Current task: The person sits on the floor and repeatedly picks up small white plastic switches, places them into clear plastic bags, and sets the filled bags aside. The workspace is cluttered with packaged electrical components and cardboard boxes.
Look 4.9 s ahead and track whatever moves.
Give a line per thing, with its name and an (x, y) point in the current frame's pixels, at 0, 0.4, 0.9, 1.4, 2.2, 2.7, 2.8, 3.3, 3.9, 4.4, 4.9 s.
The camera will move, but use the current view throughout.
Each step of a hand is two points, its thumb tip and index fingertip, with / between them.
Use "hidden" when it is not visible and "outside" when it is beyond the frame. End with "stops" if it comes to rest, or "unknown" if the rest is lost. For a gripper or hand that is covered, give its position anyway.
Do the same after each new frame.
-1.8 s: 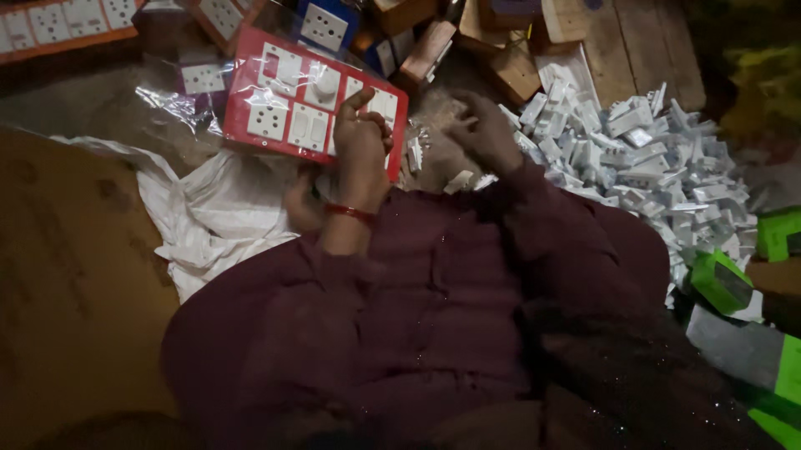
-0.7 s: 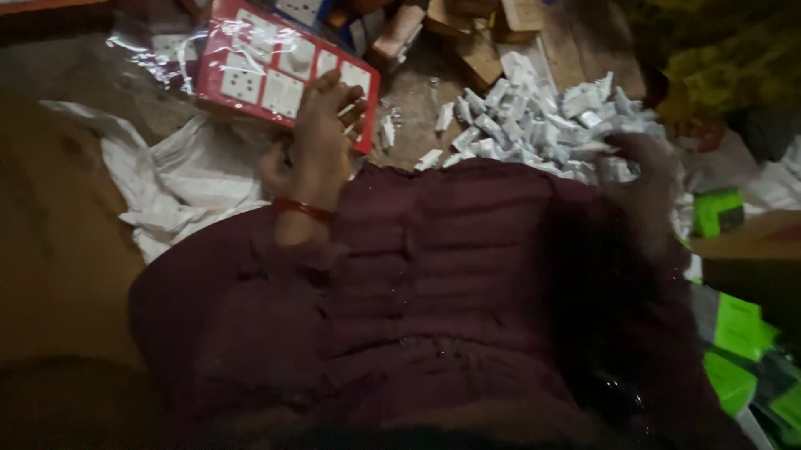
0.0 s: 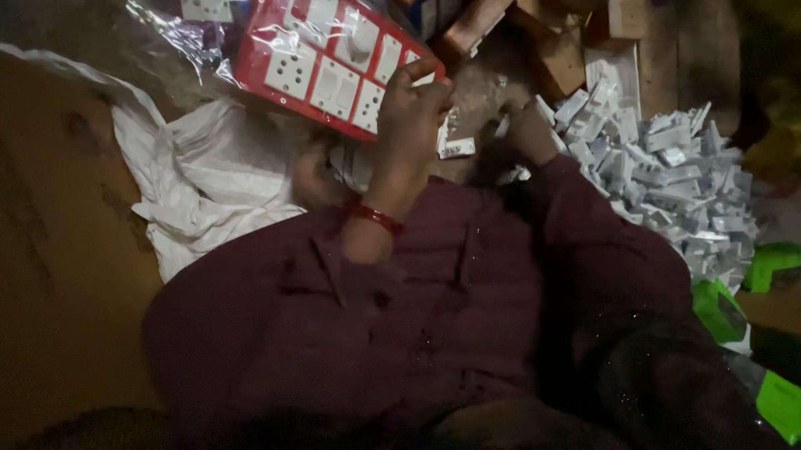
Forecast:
small white plastic switch: hidden (508, 158) (510, 134) (493, 121) (443, 109) (485, 116) (487, 120) (489, 129) (473, 125) stops
small clear plastic bag: hidden hidden hidden (472, 104) (438, 118) (483, 128) (486, 132) (490, 150) (478, 143) (484, 149) (476, 143)
left hand: (446, 84)/(436, 65) (441, 89)/(431, 70) (444, 93)/(431, 75) (453, 115)/(449, 97) (442, 95)/(429, 66) (486, 121)/(477, 77) (492, 126)/(480, 77) (491, 137)/(465, 76) (484, 141)/(446, 66) (482, 146)/(464, 82) (484, 134)/(460, 70)
right hand: (493, 130)/(505, 108) (518, 125)/(543, 91) (517, 131)/(527, 116) (500, 114)/(498, 92) (510, 80)/(517, 68) (538, 157)/(510, 132) (536, 149)/(507, 126) (475, 175)/(497, 125) (467, 166)/(491, 145) (473, 161)/(493, 141) (476, 145)/(490, 141)

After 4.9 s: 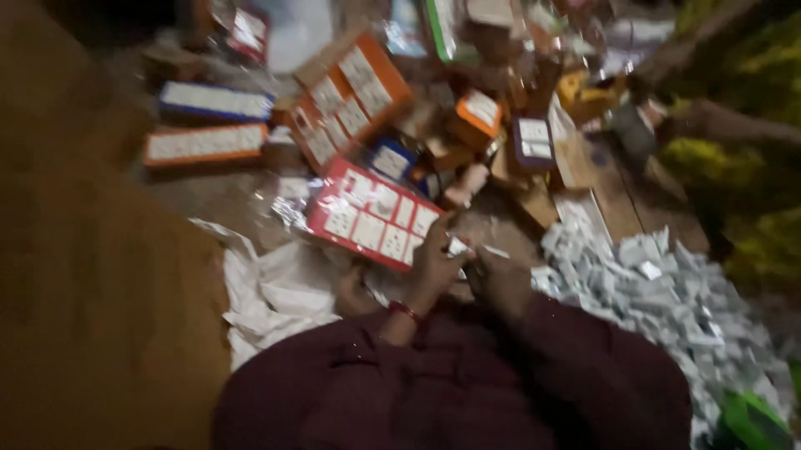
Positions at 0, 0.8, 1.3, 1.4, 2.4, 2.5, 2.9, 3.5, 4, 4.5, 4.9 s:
small white plastic switch: (457, 247) (460, 245) (452, 263) (445, 259) (461, 241) (459, 241) (456, 244) (463, 248) (462, 252) (464, 253) (464, 243)
small clear plastic bag: (466, 259) (469, 243) hidden hidden (472, 231) stops
left hand: (472, 252)/(449, 211) (474, 256)/(457, 214) (452, 244)/(420, 231) (422, 226)/(401, 221) (472, 249)/(454, 224) (472, 244)/(455, 220) (469, 243)/(457, 220) (478, 255)/(458, 221) (473, 261)/(455, 223) (470, 260)/(462, 225) (469, 252)/(448, 224)
right hand: (464, 260)/(475, 257) (466, 266)/(474, 253) (454, 277)/(461, 274) (452, 286)/(453, 274) (467, 261)/(468, 256) (469, 261)/(468, 258) (464, 260)/(466, 243) (476, 248)/(471, 241) (474, 257)/(475, 253) (472, 259)/(474, 247) (466, 258)/(469, 237)

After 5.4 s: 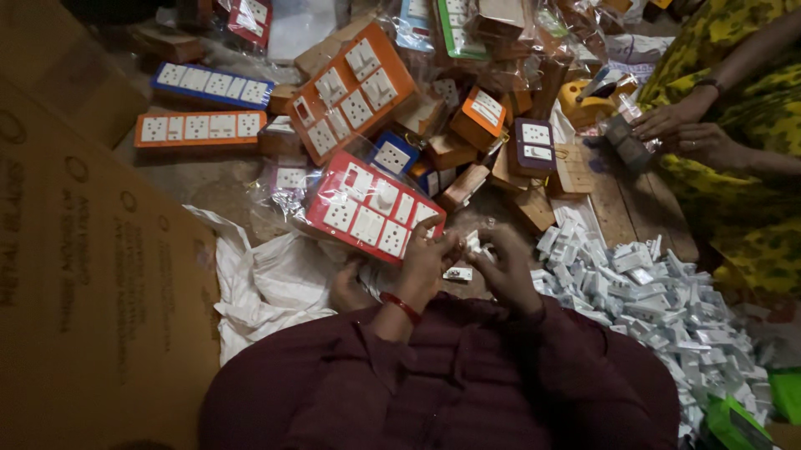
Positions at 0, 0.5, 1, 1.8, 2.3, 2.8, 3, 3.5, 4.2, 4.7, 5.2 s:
small white plastic switch: (474, 243) (524, 224) hidden hidden hidden hidden hidden hidden (518, 228) stops
left hand: (451, 237)/(440, 219) (437, 223)/(428, 208) (442, 226)/(435, 215) (426, 195)/(387, 163) (472, 245)/(463, 221) (467, 241)/(458, 222) (461, 243)/(455, 224) (465, 246)/(454, 227) (466, 242)/(452, 222) (472, 242)/(460, 226) (452, 230)/(458, 226)
right hand: (468, 255)/(475, 237) (520, 233)/(522, 215) (463, 259)/(460, 253) (454, 268)/(451, 252) (485, 237)/(479, 232) (507, 238)/(511, 233) (515, 231)/(517, 228) (531, 221)/(531, 219) (489, 260)/(497, 256) (489, 246)/(496, 251) (482, 258)/(499, 224)

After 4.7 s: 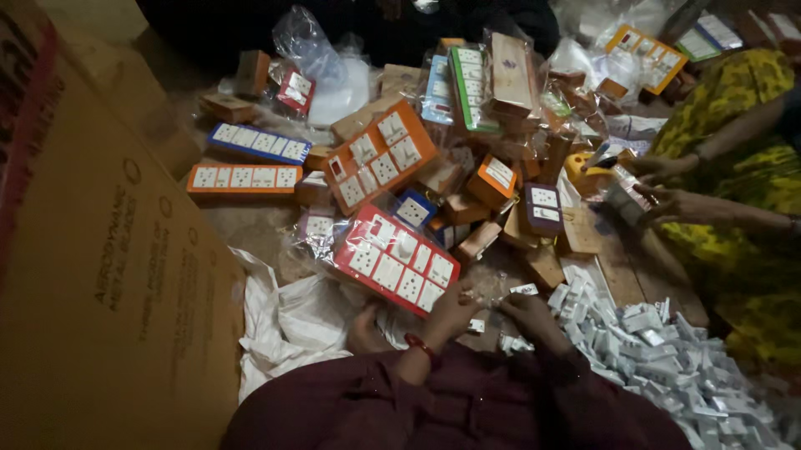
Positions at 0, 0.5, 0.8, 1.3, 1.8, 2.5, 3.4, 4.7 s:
small white plastic switch: hidden (465, 305) (458, 294) (469, 301) (470, 298) (468, 291) (465, 288) (480, 291)
small clear plastic bag: hidden hidden hidden (474, 307) (477, 312) (480, 307) (476, 301) (489, 292)
left hand: (482, 302)/(471, 286) (464, 289)/(469, 285) (458, 283)/(464, 282) (464, 289)/(470, 284) (476, 300)/(476, 290) (476, 298)/(469, 271) (470, 289)/(447, 263) (486, 301)/(465, 268)
right hand: (499, 306)/(506, 312) (492, 318)/(509, 285) (493, 317)/(494, 307) (484, 298)/(490, 291) (467, 326)/(485, 299) (472, 311)/(484, 300) (474, 311)/(487, 302) (487, 297)/(488, 304)

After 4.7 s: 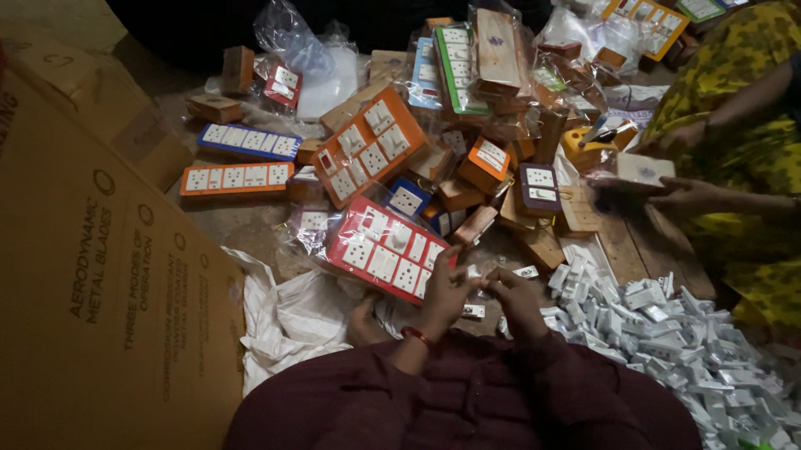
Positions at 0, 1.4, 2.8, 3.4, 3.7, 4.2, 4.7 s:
small white plastic switch: (473, 273) (475, 278) (459, 276) (445, 263) (461, 294) (465, 289) (479, 284)
small clear plastic bag: (482, 274) (488, 284) (477, 290) (462, 295) (511, 256) (487, 277) hidden
left hand: (479, 282)/(457, 250) (480, 289)/(470, 253) (469, 287)/(454, 258) (452, 270)/(438, 249) (452, 271)/(442, 260) (456, 281)/(446, 268) (462, 291)/(455, 279)
right hand: (480, 279)/(482, 285) (482, 291)/(487, 287) (475, 299)/(478, 295) (470, 308)/(476, 309) (523, 254)/(532, 272) (481, 288)/(494, 281) (497, 305)/(500, 287)

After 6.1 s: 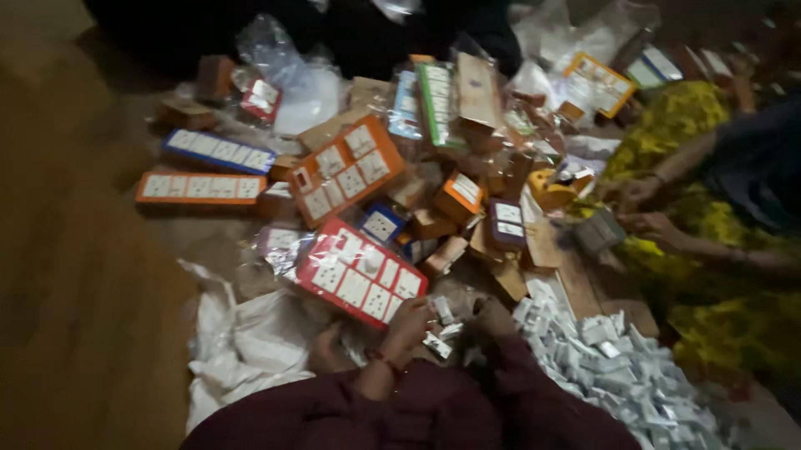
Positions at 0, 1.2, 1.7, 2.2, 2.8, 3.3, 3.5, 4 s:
small white plastic switch: hidden (441, 313) (427, 311) (433, 321) (420, 317) hidden hidden hidden
left hand: (434, 305)/(437, 303) (439, 321)/(433, 302) (428, 305)/(423, 297) (432, 310)/(438, 305) (420, 294)/(419, 296) (418, 272)/(425, 280) (417, 305)/(426, 315) (406, 305)/(415, 313)
right hand: (467, 314)/(477, 309) (449, 334)/(455, 325) (465, 341)/(467, 337) (448, 311)/(446, 311) (437, 313)/(443, 292) (421, 378)/(427, 337) (422, 336)/(430, 312) (426, 333)/(425, 325)

